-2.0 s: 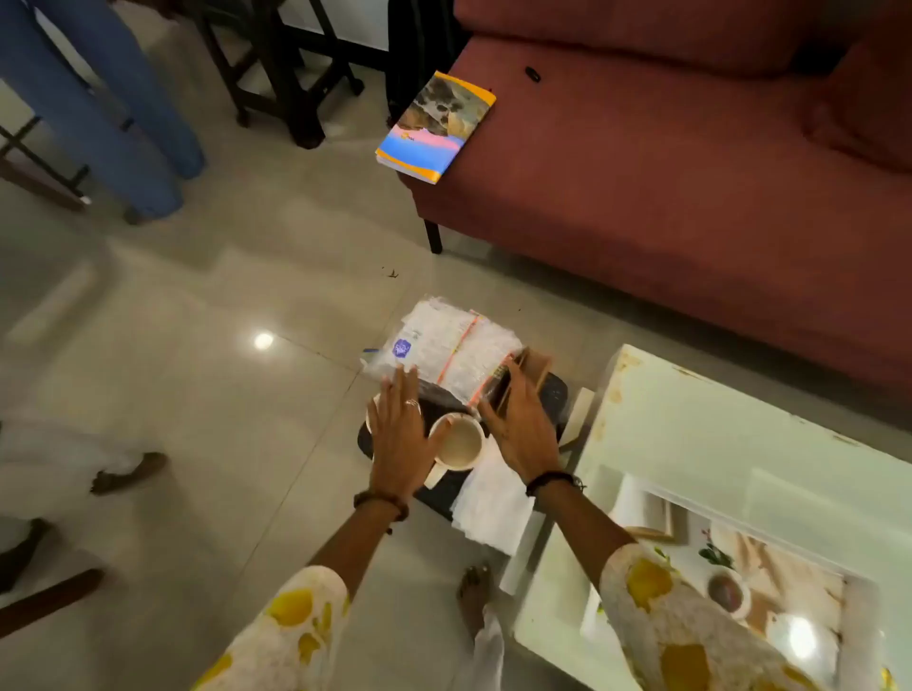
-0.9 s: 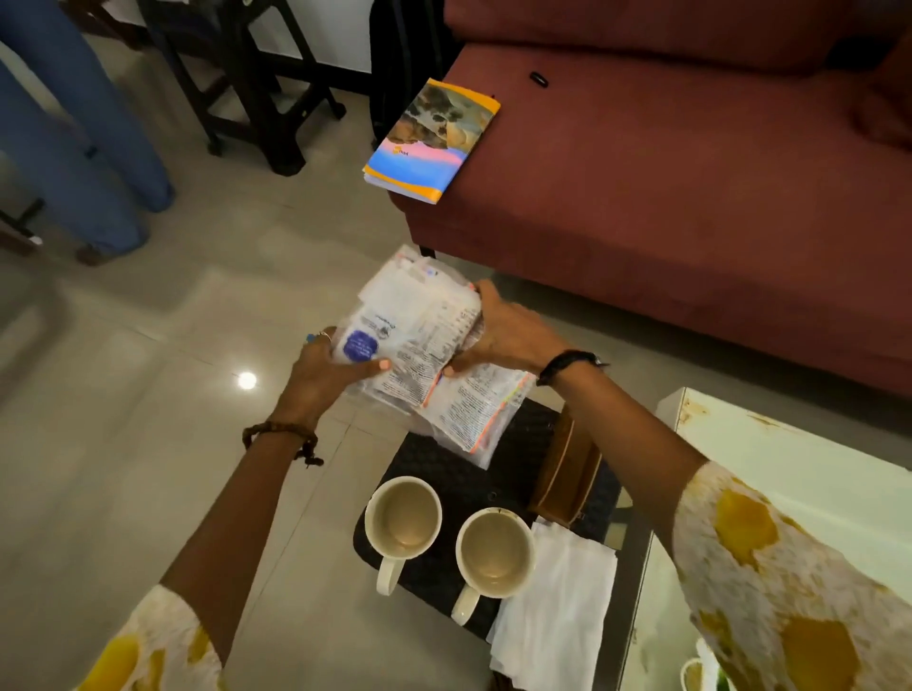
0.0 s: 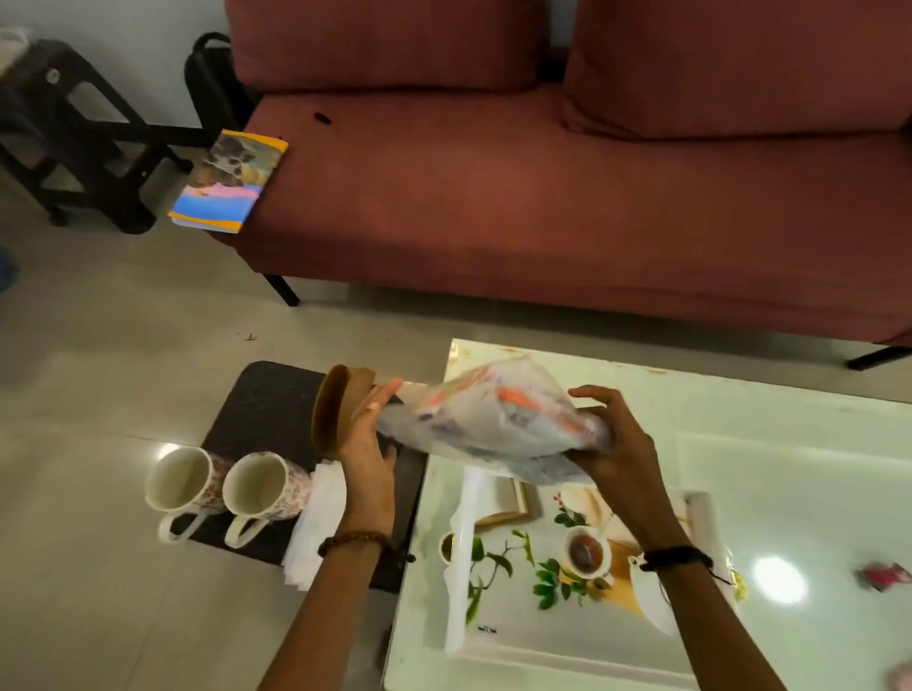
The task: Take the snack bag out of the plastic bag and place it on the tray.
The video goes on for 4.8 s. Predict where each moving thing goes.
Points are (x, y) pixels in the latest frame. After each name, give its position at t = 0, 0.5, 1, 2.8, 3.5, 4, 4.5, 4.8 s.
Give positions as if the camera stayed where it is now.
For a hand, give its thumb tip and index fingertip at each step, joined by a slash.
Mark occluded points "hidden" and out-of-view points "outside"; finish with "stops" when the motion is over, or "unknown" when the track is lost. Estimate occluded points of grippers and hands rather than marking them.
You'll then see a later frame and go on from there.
clear zip bag with blue seal: (492, 420) (558, 543) (582, 522) (641, 552) (629, 607) (516, 550) (559, 581) (577, 585)
orange Kurkure snack packet: hidden (550, 556) (578, 567) (642, 519) (627, 550) (766, 578) (742, 583) (748, 560)
orange Kurkure snack packet: hidden hidden hidden hidden hidden (478, 499) (525, 517) (548, 523)
orange Kurkure snack packet: hidden (608, 543) (616, 577) (583, 579) (563, 629) (460, 585) (496, 598) (514, 604)
left hand: (382, 402)/(397, 380) (515, 514)/(532, 522) (543, 520)/(552, 476) (534, 557)/(546, 533) (545, 616)/(539, 576) (434, 577)/(445, 553) (468, 587)/(480, 566) (488, 587)/(499, 566)
right hand: (550, 439)/(568, 397) (615, 614)/(578, 582) (632, 579)/(622, 514) (745, 522)/(720, 532) unknown

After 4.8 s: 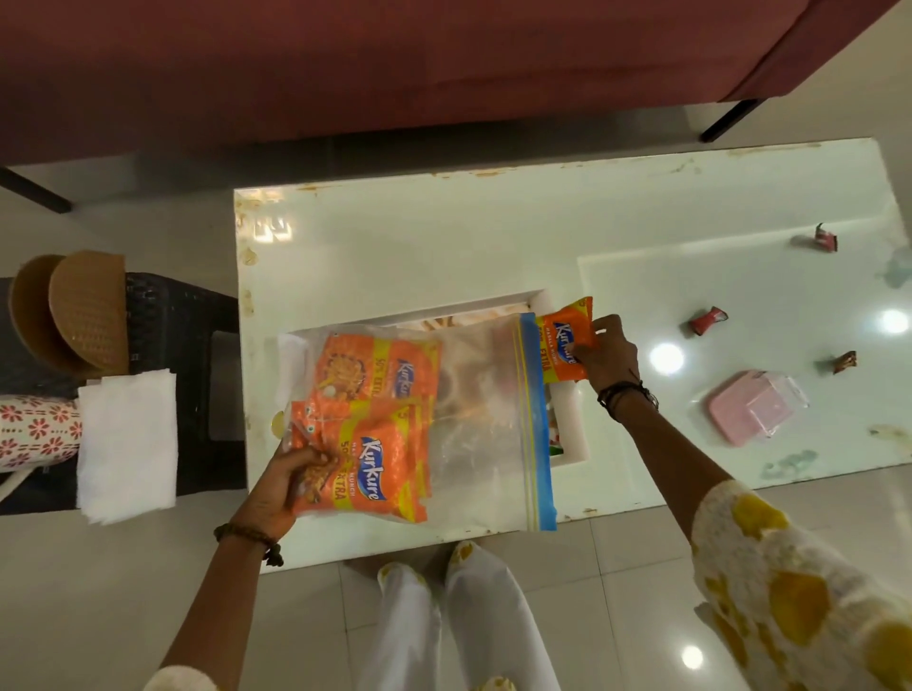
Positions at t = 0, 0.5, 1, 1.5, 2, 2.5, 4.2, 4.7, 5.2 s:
clear zip bag with blue seal: (420, 420) (442, 424) (378, 395) (378, 389) (412, 393) (412, 404) (298, 436) (320, 449) (318, 442)
orange Kurkure snack packet: (379, 370) (399, 370) (482, 362) (567, 414) (577, 415) stops
orange Kurkure snack packet: hidden hidden hidden hidden hidden (410, 406) (456, 331) stops
orange Kurkure snack packet: (359, 459) (371, 461) (312, 443) (315, 436) (350, 441) (346, 460) (278, 487) (282, 476) (276, 462)
left hand: (328, 453)/(333, 429) (344, 456)/(351, 431) (284, 445)/(302, 425) (288, 438)/(299, 416) (321, 446)/(331, 420) (312, 455)/(323, 427) (227, 481)/(240, 462) (213, 448)/(237, 429) (216, 419)/(235, 402)

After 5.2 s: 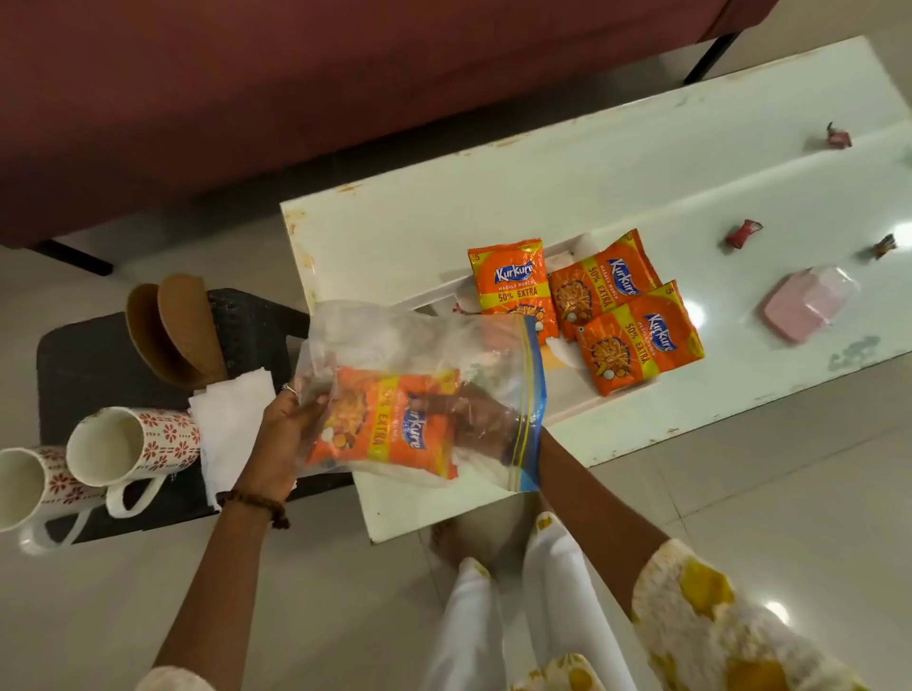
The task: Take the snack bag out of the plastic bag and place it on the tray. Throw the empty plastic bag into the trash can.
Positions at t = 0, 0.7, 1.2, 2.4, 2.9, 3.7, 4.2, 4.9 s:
clear zip bag with blue seal: (420, 396) (383, 376) (445, 356) (552, 351) (686, 303) outside outside outside
orange Kurkure snack packet: (388, 420) (561, 396) (568, 403) stops
left hand: (329, 390)/(343, 372) (299, 394)/(297, 365) (399, 434)/(394, 398) (420, 302)/(420, 326) (487, 337)/(531, 351) (867, 234)/(893, 211) outside outside
right hand: (415, 404)/(397, 398) (566, 397)/(593, 409) (447, 392)/(468, 367) (667, 286)/(653, 279) (740, 286)/(692, 287) outside outside outside

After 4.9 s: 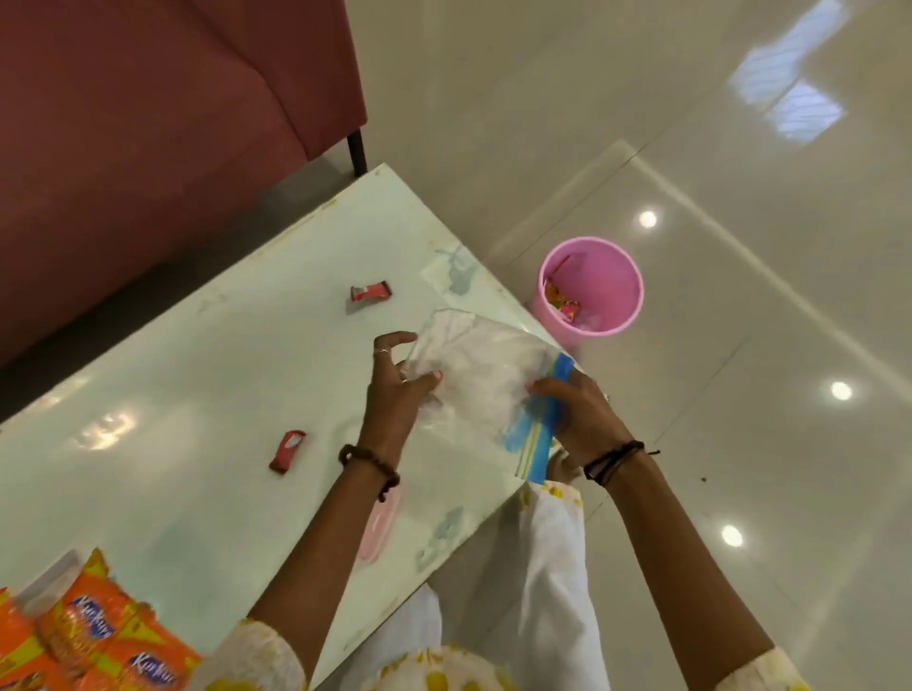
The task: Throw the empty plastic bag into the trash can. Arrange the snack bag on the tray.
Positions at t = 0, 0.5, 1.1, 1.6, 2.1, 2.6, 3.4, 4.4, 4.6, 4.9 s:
clear zip bag with blue seal: (484, 388) (612, 287) (588, 281) (531, 321) hidden hidden hidden hidden hidden hidden
orange Kurkure snack packet: (86, 610) (86, 610) (86, 610) (86, 610) (86, 610) (77, 623) (86, 585) (102, 578) stops
orange Kurkure snack packet: (140, 663) (140, 663) (140, 663) (140, 663) (140, 663) (145, 681) (172, 659) (176, 662) (182, 655) (182, 655)
left hand: (439, 375)/(421, 338) (580, 292)/(585, 274) (583, 285)/(572, 270) (414, 380)/(417, 351) outside outside/(31, 687) outside/(22, 662) outside outside outside
right hand: (525, 386)/(524, 365) (624, 305)/(642, 297) (599, 288)/(598, 275) (431, 372)/(414, 365) outside (61, 654)/(60, 620) (38, 579)/(92, 548) outside outside outside

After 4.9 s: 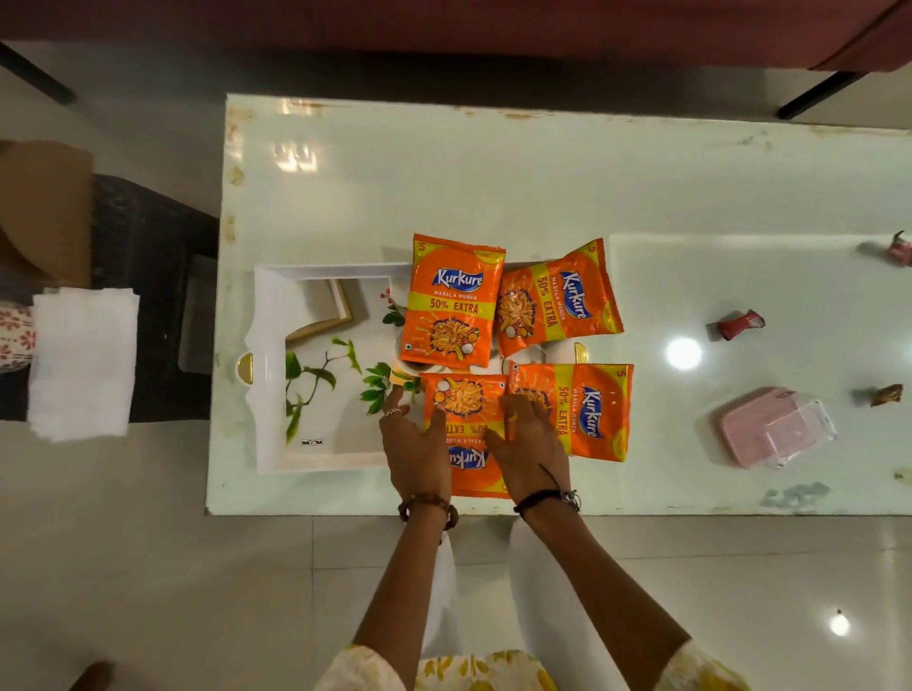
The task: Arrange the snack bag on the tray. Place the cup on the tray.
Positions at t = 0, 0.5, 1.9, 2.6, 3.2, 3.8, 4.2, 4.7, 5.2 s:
orange Kurkure snack packet: (452, 302) (467, 285) (452, 285) (457, 293) stops
white mug with red flowers: outside outside outside outside outside outside (272, 396) (293, 415) (306, 425)
white mug with red flowers: (14, 336) (14, 336) (14, 336) (14, 336) (12, 319) (206, 378) (406, 400) (404, 403) (405, 414)
left hand: (438, 398)/(402, 386) (428, 305)/(424, 300) (431, 323)/(408, 296) outside outside outside (217, 421)/(241, 417) (266, 443)/(280, 442) (274, 451)/(282, 449)
right hand: (486, 425)/(500, 397) (482, 323)/(487, 292) (478, 328)/(466, 287) outside outside (133, 429)/(96, 438) (372, 433)/(351, 450) (389, 427)/(369, 445) (383, 431)/(389, 441)

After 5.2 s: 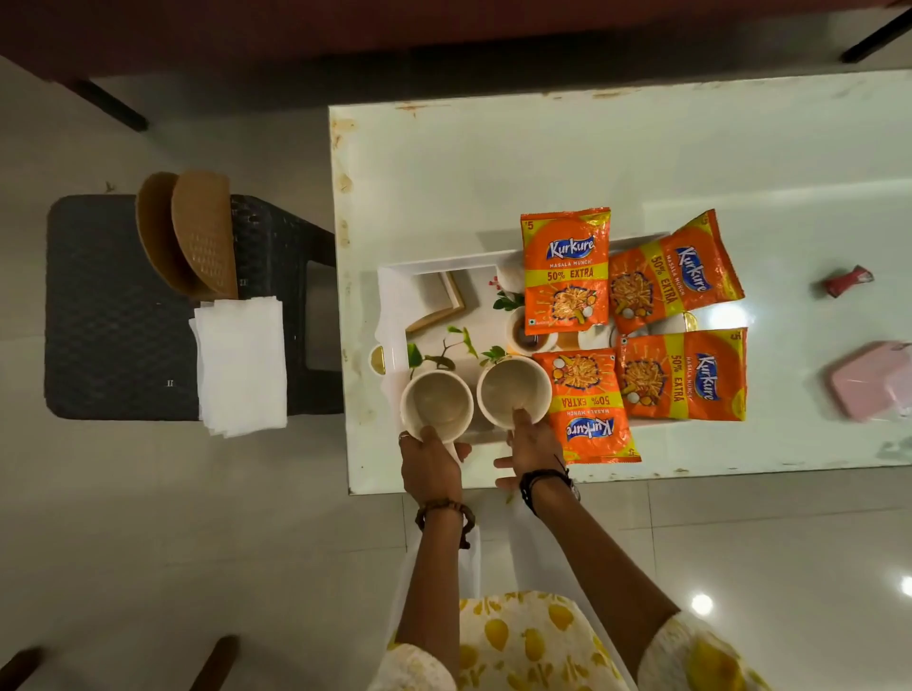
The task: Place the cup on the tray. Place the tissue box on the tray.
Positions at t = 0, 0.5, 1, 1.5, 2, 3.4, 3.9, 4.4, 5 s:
brown tissue holder: (187, 235) (187, 235) (180, 224) (189, 168) (463, 247) (474, 331) (449, 333) stops
stack of white tissues: (241, 365) (241, 365) (241, 365) (241, 365) (241, 365) (241, 365) (241, 365) (248, 358) (363, 349)
left hand: (423, 430)/(423, 429) (388, 398)/(360, 377) (209, 253)/(122, 236) (208, 195)/(153, 159) (431, 282)/(442, 215) (454, 334)/(443, 288) (253, 387)/(245, 365) (248, 376)/(204, 361) (279, 325)/(356, 311)
right hand: (517, 405)/(515, 415) (381, 392)/(399, 358) (192, 240)/(201, 206) (203, 175)/(212, 133) (495, 261)/(492, 205) (546, 336)/(517, 288) (291, 369)/(295, 353) (255, 374)/(287, 366) (378, 349)/(390, 324)

